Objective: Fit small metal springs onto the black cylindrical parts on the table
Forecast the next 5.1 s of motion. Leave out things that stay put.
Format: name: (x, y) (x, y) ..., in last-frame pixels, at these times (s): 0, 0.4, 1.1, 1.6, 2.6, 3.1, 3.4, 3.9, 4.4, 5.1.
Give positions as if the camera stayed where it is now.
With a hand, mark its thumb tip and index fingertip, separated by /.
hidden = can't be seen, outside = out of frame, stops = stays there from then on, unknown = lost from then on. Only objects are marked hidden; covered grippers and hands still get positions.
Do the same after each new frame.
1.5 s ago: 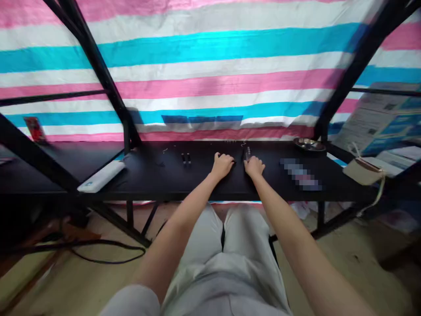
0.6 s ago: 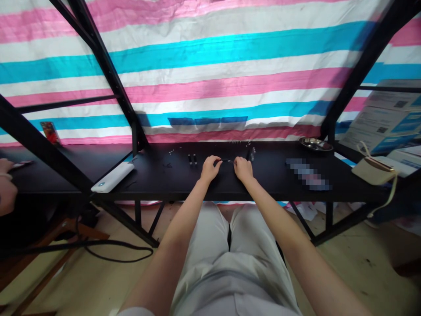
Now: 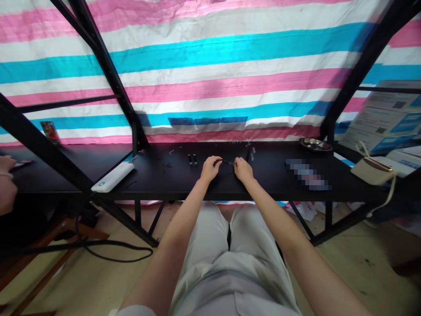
black pen-like cylinder: (223, 162) (223, 162) (222, 162) (221, 163) (201, 159) stops
left hand: (221, 162)/(222, 160) (223, 163)/(223, 161) (223, 163)/(223, 161) (224, 164)/(221, 167) (204, 162)/(201, 163) (204, 161)/(201, 162) (205, 163)/(202, 165) (214, 165)/(211, 170) stops
right hand: (236, 164)/(234, 164) (235, 164)/(233, 164) (228, 165)/(228, 164) (226, 169)/(223, 163) (228, 168)/(225, 168) (248, 156)/(246, 159) (250, 162)/(254, 161) (250, 160)/(255, 160) (252, 160)/(254, 160) (243, 159)/(244, 158)

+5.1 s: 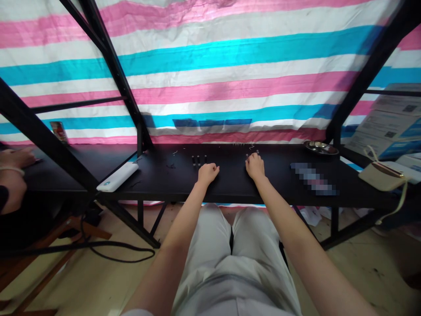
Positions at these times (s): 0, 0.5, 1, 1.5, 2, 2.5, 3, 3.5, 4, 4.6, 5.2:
black pen-like cylinder: (249, 159) (243, 163) (227, 169) (224, 169) (220, 166) (219, 162) (220, 163) (223, 165) (223, 166) (223, 166) (215, 161)
left hand: (218, 168)/(216, 172) (225, 169)/(222, 169) (226, 172)/(229, 167) (227, 172)/(228, 168) (224, 166)/(223, 165) (221, 162)/(221, 160) (223, 164)/(222, 162) (225, 166)/(224, 164) (226, 167)/(224, 165) (228, 168)/(226, 167) (220, 162)/(218, 165)
right hand: (248, 161)/(248, 160) (241, 163)/(241, 163) (230, 172)/(227, 172) (230, 173)/(227, 174) (233, 168)/(232, 168) (236, 167)/(235, 168) (236, 168)/(235, 169) (232, 167)/(233, 169) (230, 169)/(232, 171) (230, 170)/(232, 171) (230, 169)/(230, 166)

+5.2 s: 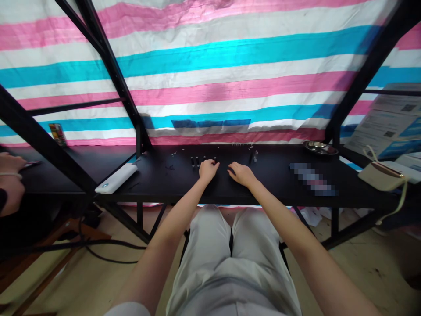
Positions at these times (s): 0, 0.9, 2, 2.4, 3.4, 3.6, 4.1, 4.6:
black pen-like cylinder: (257, 154) (257, 154) (258, 154) (253, 155) (226, 168) stops
left hand: (219, 164)/(217, 166) (212, 165)/(208, 167) (225, 166)/(224, 174) (225, 167)/(224, 175) (227, 171)/(231, 165) (226, 168)/(227, 164) stops
right hand: (229, 171)/(229, 168) (243, 162)/(241, 162) (259, 156)/(259, 153) (252, 158)/(250, 156) (230, 170)/(228, 168) (232, 166)/(232, 159) (234, 165)/(230, 163) (234, 166)/(230, 164)

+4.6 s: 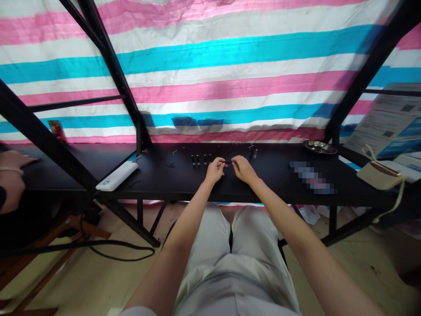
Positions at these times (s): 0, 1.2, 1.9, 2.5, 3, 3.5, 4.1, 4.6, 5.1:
black pen-like cylinder: (225, 163) (229, 168) (227, 165) (229, 162) (217, 159) stops
left hand: (224, 164)/(224, 162) (231, 170)/(230, 167) (230, 167)/(229, 164) (231, 165)/(228, 165) (217, 163)/(215, 165) (217, 163)/(214, 164) (217, 162)/(214, 164) (223, 163)/(221, 166) (229, 167)/(227, 170)
right hand: (235, 164)/(230, 162) (234, 174)/(226, 158) (233, 167)/(232, 167) (232, 167)/(233, 168) (234, 166)/(234, 167) (234, 166)/(234, 167) (235, 166)/(234, 167) (254, 163)/(258, 161) (248, 158)/(254, 157)

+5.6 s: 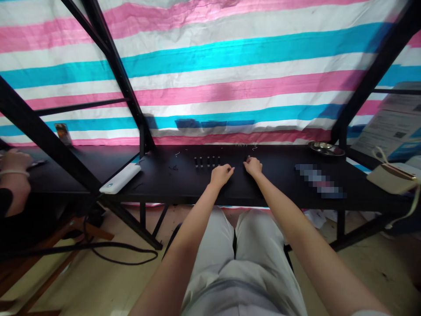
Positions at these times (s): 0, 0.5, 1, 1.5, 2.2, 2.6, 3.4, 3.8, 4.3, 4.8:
black pen-like cylinder: (248, 160) (235, 166) (232, 168) (231, 164) (230, 164) (231, 164) (220, 161) (221, 162) (224, 163) (225, 161)
left hand: (233, 169)/(231, 171) (233, 170)/(235, 163) (228, 167)/(231, 167) (227, 164)/(228, 163) (226, 163)/(228, 162) (228, 164)/(231, 162) (218, 162)/(221, 158) (216, 163)/(220, 161) (218, 164)/(222, 162) (238, 178)/(242, 173)
right hand: (245, 163)/(245, 163) (235, 170)/(235, 170) (235, 170)/(234, 169) (236, 168)/(237, 168) (236, 168)/(236, 169) (235, 166)/(235, 165) (230, 162)/(232, 164) (224, 164)/(226, 164) (225, 167)/(228, 165) (244, 171)/(246, 165)

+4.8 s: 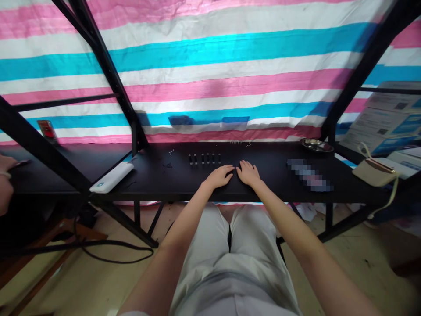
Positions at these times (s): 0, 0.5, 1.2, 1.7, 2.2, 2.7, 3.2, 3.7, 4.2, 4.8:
black pen-like cylinder: (219, 159) (219, 159) (219, 159) (219, 159) (220, 159) (219, 162) (220, 163) (222, 160) (228, 156) (221, 165)
left hand: (232, 175)/(236, 170) (233, 176)/(236, 170) (233, 177)/(236, 170) (217, 164)/(220, 167) (217, 164)/(220, 168) (217, 165)/(218, 162) (217, 163)/(218, 161) (215, 162)/(216, 160) (212, 162)/(213, 160) (222, 165)/(220, 164)
right hand: (238, 168)/(240, 162) (239, 169)/(240, 163) (238, 169)/(240, 163) (228, 168)/(227, 163) (219, 164)/(219, 160) (221, 167)/(219, 164) (225, 165)/(224, 164) (230, 161)/(227, 162) (236, 157)/(233, 159) (226, 165)/(224, 166)

